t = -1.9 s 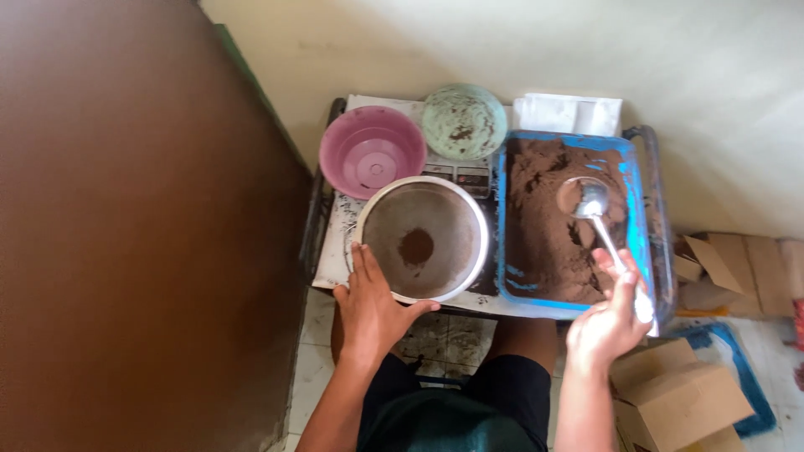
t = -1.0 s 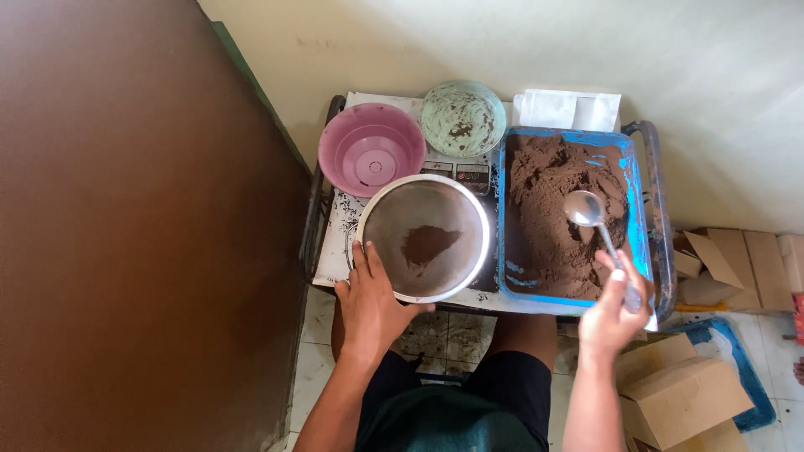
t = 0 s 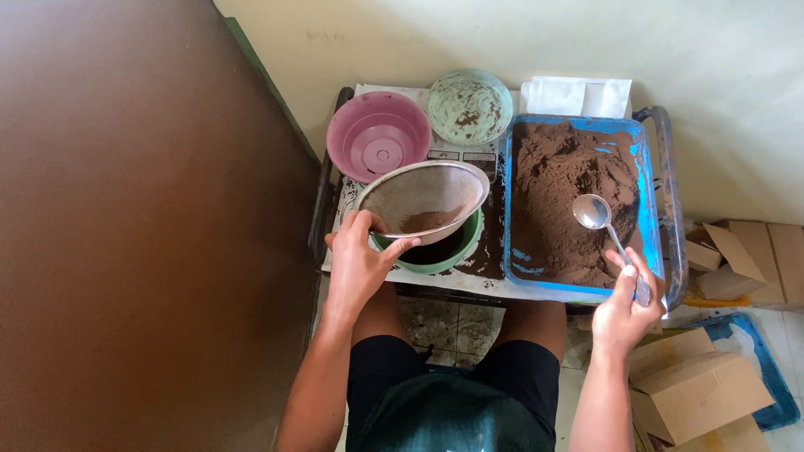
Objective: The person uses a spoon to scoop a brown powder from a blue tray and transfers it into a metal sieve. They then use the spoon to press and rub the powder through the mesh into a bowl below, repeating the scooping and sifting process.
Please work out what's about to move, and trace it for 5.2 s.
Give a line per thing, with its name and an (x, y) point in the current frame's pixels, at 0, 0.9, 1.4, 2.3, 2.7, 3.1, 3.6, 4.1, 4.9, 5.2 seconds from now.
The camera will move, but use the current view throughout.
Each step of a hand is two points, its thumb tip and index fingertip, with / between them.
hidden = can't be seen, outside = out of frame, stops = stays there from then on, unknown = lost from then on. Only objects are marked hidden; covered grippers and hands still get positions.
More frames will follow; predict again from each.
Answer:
metal spoon: (611, 234) (594, 236) (596, 218) (630, 227) (616, 234) (495, 210) (581, 211) (612, 232) (489, 197) (588, 211)
round metal sieve: (422, 203) (425, 225) stops
left hand: (417, 241)/(382, 240) (417, 280)/(388, 255) (400, 291)/(375, 268) (409, 292)/(388, 264) (401, 290)/(382, 263) (395, 293)/(375, 267) (391, 293)/(371, 268) (399, 291)/(380, 262) (388, 296)/(368, 269) (396, 293)/(376, 265)
right hand: (629, 268)/(628, 252) (608, 261)/(606, 246) (623, 258)/(622, 241) (642, 264)/(644, 248) (630, 259)/(630, 245) (520, 246)/(516, 229) (599, 249)/(599, 230) (623, 257)/(621, 242) (505, 231)/(503, 215) (601, 245)/(602, 227)

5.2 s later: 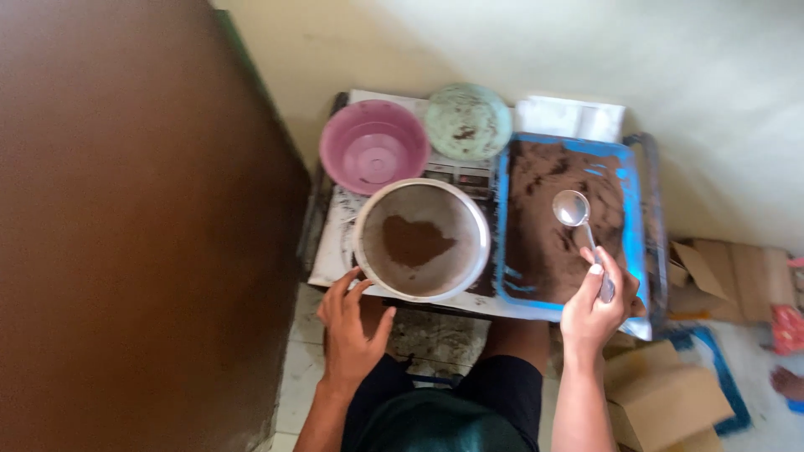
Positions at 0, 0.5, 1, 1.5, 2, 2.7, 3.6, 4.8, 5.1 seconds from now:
metal spoon: (587, 234) (594, 247) (530, 222) (567, 222) (596, 252) (503, 222) (608, 249) stops
left hand: (391, 311)/(371, 281) (399, 310)/(382, 280) (402, 311)/(385, 282) (402, 309)/(384, 280) (405, 309)/(387, 278) (404, 312)/(387, 280) stops
right hand: (599, 268)/(601, 250) (605, 274)/(603, 259) (547, 260)/(546, 244) (579, 262)/(578, 244) (605, 277)/(603, 261) (519, 263)/(516, 245) (623, 278)/(626, 261) (608, 283)/(607, 268) (624, 280)/(626, 264)

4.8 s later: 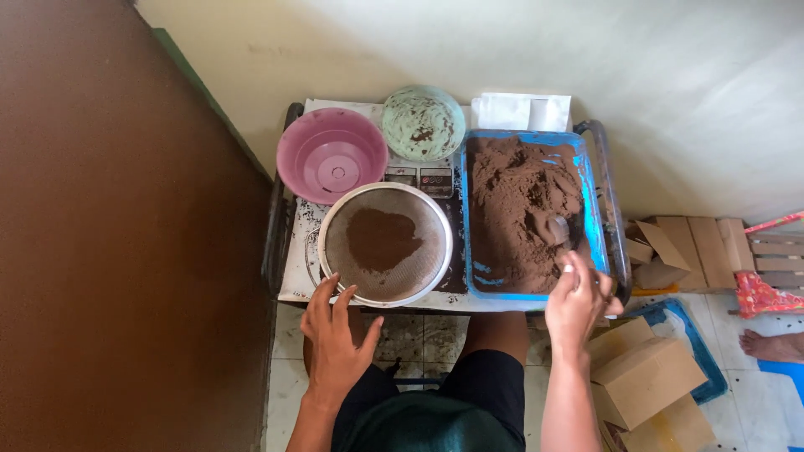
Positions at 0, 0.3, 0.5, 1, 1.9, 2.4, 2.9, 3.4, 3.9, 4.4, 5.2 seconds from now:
metal spoon: (567, 245) (566, 239) (536, 231) (524, 225) (558, 230) (492, 231) (555, 249) (524, 228) (524, 216) (555, 248) (466, 228)
right hand: (569, 270)/(567, 255) (583, 266)/(583, 250) (559, 265)/(553, 250) (544, 265)/(541, 245) (577, 261)/(576, 246) (518, 270)/(511, 252) (574, 274)/(567, 260) (551, 263)/(546, 249) (541, 257)/(542, 241) (570, 272)/(561, 258) (488, 266)/(483, 251)

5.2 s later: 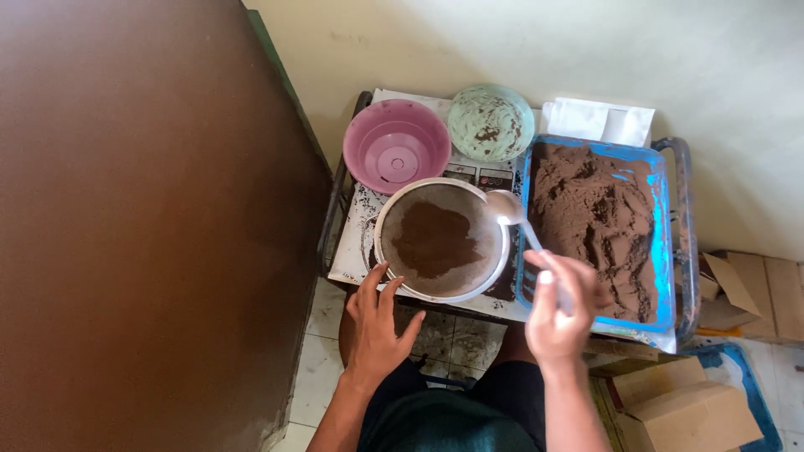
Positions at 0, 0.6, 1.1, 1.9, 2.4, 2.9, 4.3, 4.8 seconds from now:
metal spoon: (528, 232) (669, 293) (664, 281) (617, 259) (608, 242) (634, 270) (631, 259) (549, 237)
left hand: (421, 313)/(404, 280) (420, 301)/(399, 276) (422, 297)/(400, 272) (415, 302)/(397, 272) (433, 307)/(388, 260) (448, 308)/(386, 251) (459, 302)/(389, 254) (455, 299)/(387, 255)
right hand: (546, 274)/(543, 258) (680, 321)/(678, 305) (665, 302)/(669, 288) (635, 298)/(632, 279) (617, 282)/(617, 264) (651, 300)/(653, 286) (652, 292)/(646, 280) (559, 292)/(553, 267)

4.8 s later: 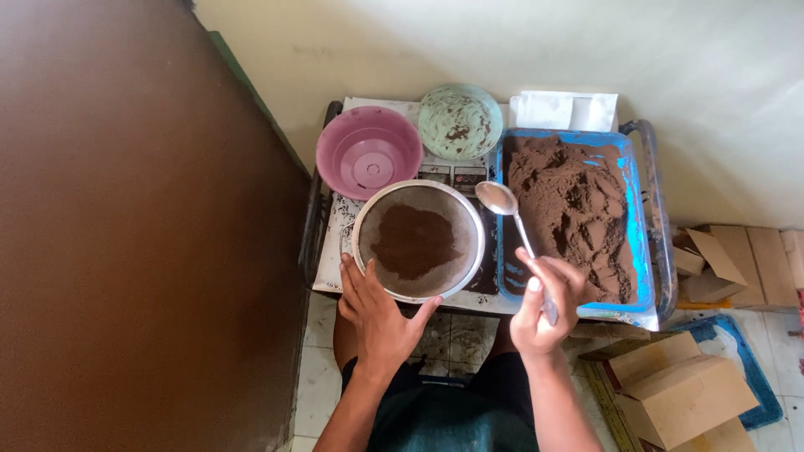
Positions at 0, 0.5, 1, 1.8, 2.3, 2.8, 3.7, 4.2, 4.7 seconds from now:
metal spoon: (520, 230) (591, 237) (582, 236) (597, 238) (592, 235) (562, 229) (580, 233) (568, 234) (581, 252)
left hand: (440, 299)/(368, 261) (440, 296)/(373, 258) (441, 296)/(375, 257) (439, 296)/(381, 258) stops
right hand: (534, 283)/(528, 259) (596, 272)/(589, 256) (607, 266)/(600, 256) (603, 273)/(595, 261) (612, 273)/(609, 260) (580, 276)/(570, 261) (606, 271)/(599, 260) (587, 280)/(575, 263) (590, 275)/(586, 263)

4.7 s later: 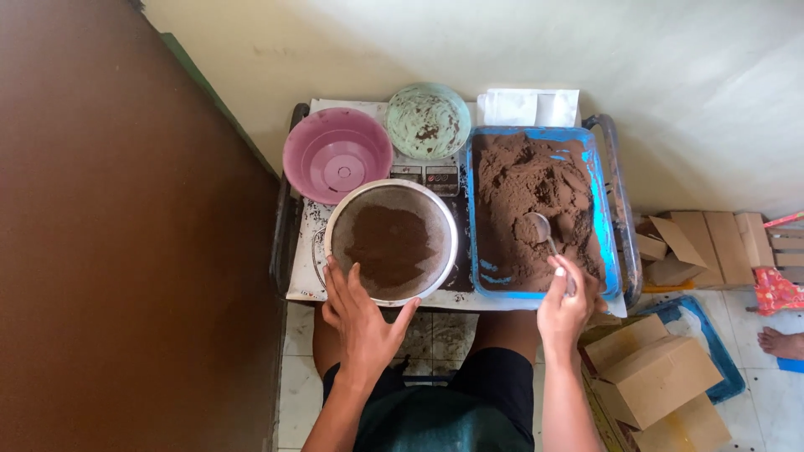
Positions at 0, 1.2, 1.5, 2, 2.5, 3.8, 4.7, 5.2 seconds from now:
metal spoon: (551, 246) (407, 224) (390, 258) (395, 268) (396, 258) (424, 322) stops
left hand: (417, 301)/(358, 265) (405, 311)/(343, 270) (376, 333)/(336, 285) (336, 368)/(332, 348) (378, 344)/(372, 328) (367, 276)/(374, 244) (402, 323)/(406, 262) (372, 313)/(402, 255)
right hand: (561, 268)/(557, 257) (442, 253)/(425, 242) (436, 293)/(420, 279) (427, 300)/(425, 291) (433, 270)/(423, 258) (441, 296)/(462, 268) (474, 276)/(433, 304) (441, 302)/(430, 260)

